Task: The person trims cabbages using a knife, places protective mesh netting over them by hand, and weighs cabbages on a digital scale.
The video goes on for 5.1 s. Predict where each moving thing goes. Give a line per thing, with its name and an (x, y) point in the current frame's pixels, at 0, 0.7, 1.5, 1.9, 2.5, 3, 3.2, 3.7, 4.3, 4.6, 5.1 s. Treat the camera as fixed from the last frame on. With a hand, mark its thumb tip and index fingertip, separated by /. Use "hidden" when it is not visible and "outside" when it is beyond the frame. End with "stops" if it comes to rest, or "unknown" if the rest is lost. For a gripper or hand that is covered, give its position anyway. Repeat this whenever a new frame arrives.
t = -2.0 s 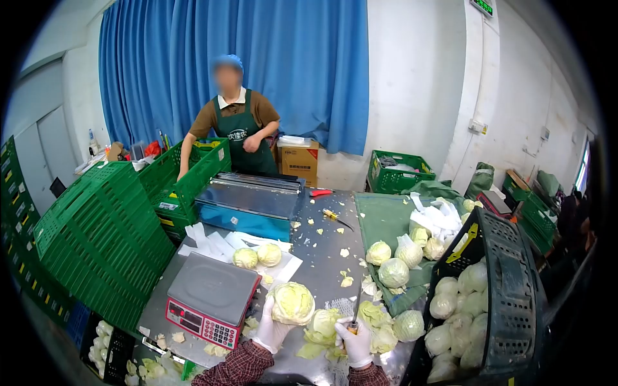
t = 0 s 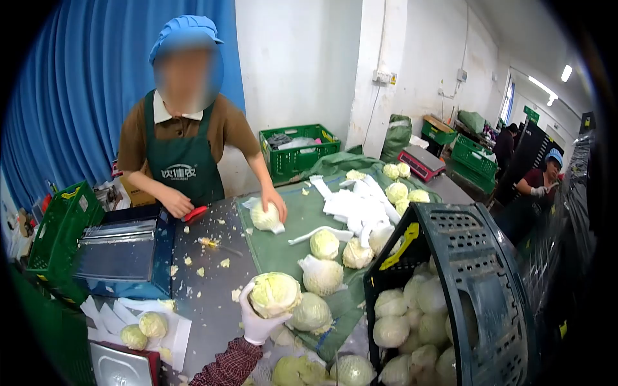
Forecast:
curved knife with yellow handle: (337, 372) outside outside outside outside outside outside outside outside outside outside
small pale cabbage: (274, 294) outside outside outside outside hidden hidden outside outside outside outside
left hand: (293, 316)/(252, 284) outside outside outside outside outside outside outside outside outside outside
right hand: outside/(324, 384) outside outside outside outside outside outside outside outside outside outside

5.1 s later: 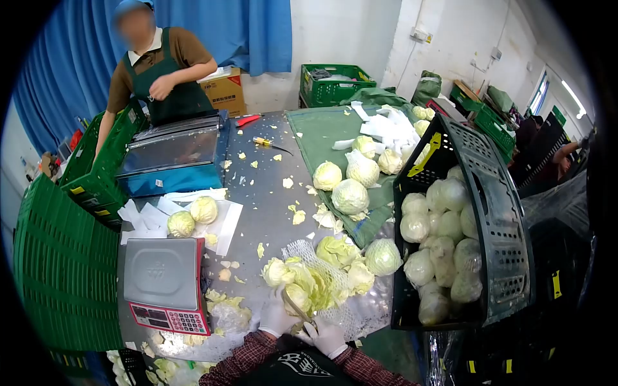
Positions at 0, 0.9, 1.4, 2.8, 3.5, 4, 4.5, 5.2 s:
curved knife with yellow handle: (299, 312) (376, 278) (293, 287) (279, 280) (287, 287) (324, 292) (329, 294) (336, 297)
small pale cabbage: (295, 300) (293, 301) (291, 302) (249, 307) (184, 207) (162, 210) stops
large pale green cabbage: (350, 197) (350, 197) (350, 197) (350, 197) (350, 197) (350, 197) (356, 197) (301, 288)
white mesh net with plastic film: (350, 197) (350, 197) (350, 197) (350, 197) (350, 197) (350, 197) (356, 197) (301, 288)
left hand: (304, 319)/(283, 285) (304, 319)/(279, 287) (301, 320)/(279, 288) (219, 290)/(250, 285) (187, 199)/(174, 197) (291, 232)/(290, 209) (358, 212)/(361, 185) (313, 305)/(279, 269)
right hand: (305, 326)/(314, 325) (354, 287)/(359, 290) (300, 310)/(306, 294) (267, 296)/(269, 282) (293, 316)/(299, 299) (322, 303)/(324, 292) (376, 313)/(380, 305) (340, 319)/(346, 309)

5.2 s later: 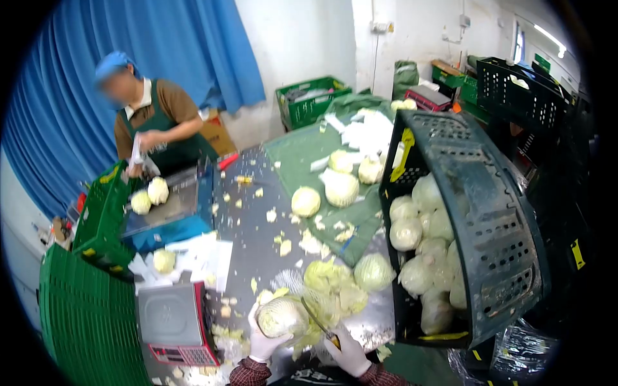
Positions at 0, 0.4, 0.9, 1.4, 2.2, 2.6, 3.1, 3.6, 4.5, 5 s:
curved knife with yellow handle: (320, 322) (303, 339) (318, 327) (319, 317) (303, 309) (290, 309) (299, 317) (319, 333) (340, 347) (316, 328)
large pale green cabbage: (282, 318) (290, 332) (294, 325) (293, 331) (275, 348) (267, 338) (265, 338) (228, 334) (310, 355) (297, 315)
white mesh net with plastic film: (282, 318) (290, 332) (294, 325) (296, 330) (293, 335) (290, 333) (288, 354) (285, 314) (226, 330) (226, 330)
left hand: (293, 334)/(258, 303) (303, 349)/(271, 323) (306, 339)/(278, 313) (303, 348)/(273, 322) (286, 357)/(249, 339) (265, 361)/(263, 334) (262, 334)/(272, 316) (215, 330)/(230, 319) (297, 368)/(282, 338) (296, 326)/(276, 301)
right hand: (326, 343)/(332, 333) (314, 356)/(321, 350) (320, 332)/(325, 329) (321, 329)/(325, 327) (297, 333)/(298, 328) (291, 348)/(281, 345) (302, 341)/(289, 340) (307, 306)/(312, 298) (326, 356)/(342, 350) (307, 339)/(316, 333)

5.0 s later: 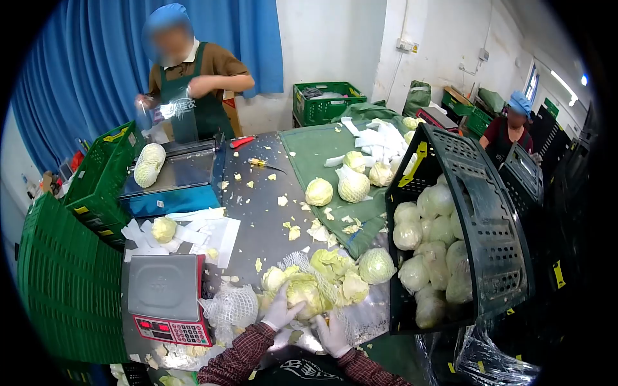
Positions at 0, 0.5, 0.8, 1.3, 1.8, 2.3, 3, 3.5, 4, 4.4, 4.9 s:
curved knife with yellow handle: (324, 311) (312, 308) (312, 300) (308, 300) (363, 280) (295, 305) (280, 321) (316, 307) (357, 279) (350, 285) (313, 296)
large pale green cabbage: (306, 296) (306, 298) (305, 294) (300, 305) (286, 324) (276, 318) (279, 322) (287, 323) (272, 317) (268, 298) (291, 304)
left hand: (305, 307)/(286, 281) (314, 317)/(290, 284) (315, 313)/(288, 282) (311, 327)/(282, 296) (289, 333)/(269, 307) (276, 330)/(262, 295) (285, 334)/(277, 297) (282, 336)/(279, 297) (291, 320)/(287, 299) (269, 300)/(274, 281) (255, 292)/(284, 288)
right hand: (316, 320)/(323, 316) (321, 322)/(329, 304) (322, 313)/(330, 295) (312, 314)/(321, 296) (340, 297)/(348, 285) (300, 324)/(303, 300) (299, 322)/(293, 311) (304, 320)/(303, 290) (335, 297)/(339, 294) (336, 299)/(340, 293) (311, 326)/(318, 288)

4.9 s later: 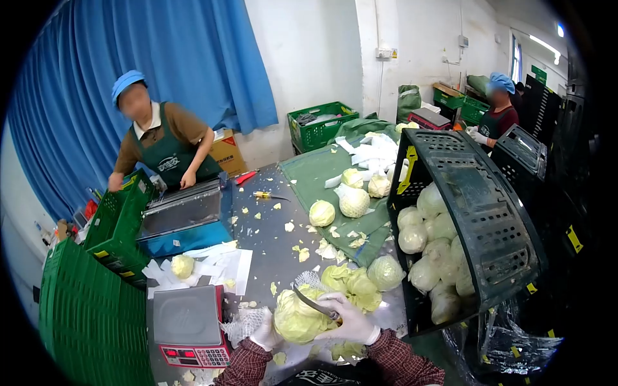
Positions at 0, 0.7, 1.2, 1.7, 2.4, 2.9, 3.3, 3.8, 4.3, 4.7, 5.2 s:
curved knife with yellow handle: (317, 306) (314, 326) (338, 317) (327, 324) (386, 290) (358, 277) (323, 289) (326, 288) (329, 300) (309, 294) (297, 310)
large pale green cabbage: (299, 317) (304, 321) (313, 316) (323, 313) (321, 317) (300, 327) (289, 318) (294, 306) (300, 315) (270, 320) (175, 322)
left hand: (266, 309)/(295, 304) (284, 328)/(298, 315) (330, 332)/(297, 304) (333, 333)/(309, 306) (333, 336)/(311, 310) (314, 344)/(290, 325) (296, 345)/(273, 304) (262, 336)/(278, 307) (310, 345)/(267, 302) (270, 334)/(255, 304) (164, 319)/(181, 314)
right hand: (318, 334)/(321, 298) (339, 326)/(327, 312) (330, 325)/(335, 314) (335, 339)/(342, 322) (367, 300)/(381, 281) (352, 296)/(359, 287) (322, 310)/(310, 298) (318, 304)/(313, 291) (328, 304)/(311, 306) (312, 307)/(297, 307) (298, 318)/(290, 320)

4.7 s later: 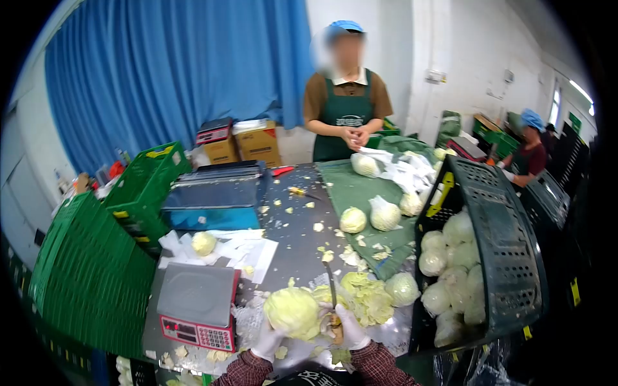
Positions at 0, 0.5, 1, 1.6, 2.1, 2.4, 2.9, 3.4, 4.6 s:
curved knife with yellow handle: (333, 294) (315, 308) (313, 312) (322, 314) (348, 312) (383, 296) (410, 313) (411, 302) hidden
large pale green cabbage: (293, 313) (187, 296) (188, 304) (188, 304) (230, 273) (332, 227) (359, 212) stops
plastic-wrapped green cabbage: (402, 289) (402, 289) (402, 289) (402, 289) (402, 289) (402, 289) (402, 289) (377, 278) (314, 316)
left hand: (288, 326)/(277, 294) (175, 291)/(194, 289) (181, 299)/(188, 315) (186, 310)/(157, 283) (217, 267)/(231, 266) (323, 216)/(333, 220) (375, 225)/(361, 207) (380, 300)/(372, 258) (320, 328)/(302, 300)
right hand: (334, 307)/(318, 305) (316, 316)/(306, 316) (312, 320)/(304, 323) (320, 324)/(313, 326) (347, 331)/(338, 331) (379, 315)/(374, 311) (398, 320)/(400, 313) (393, 316)/(393, 312) (332, 325)/(337, 326)

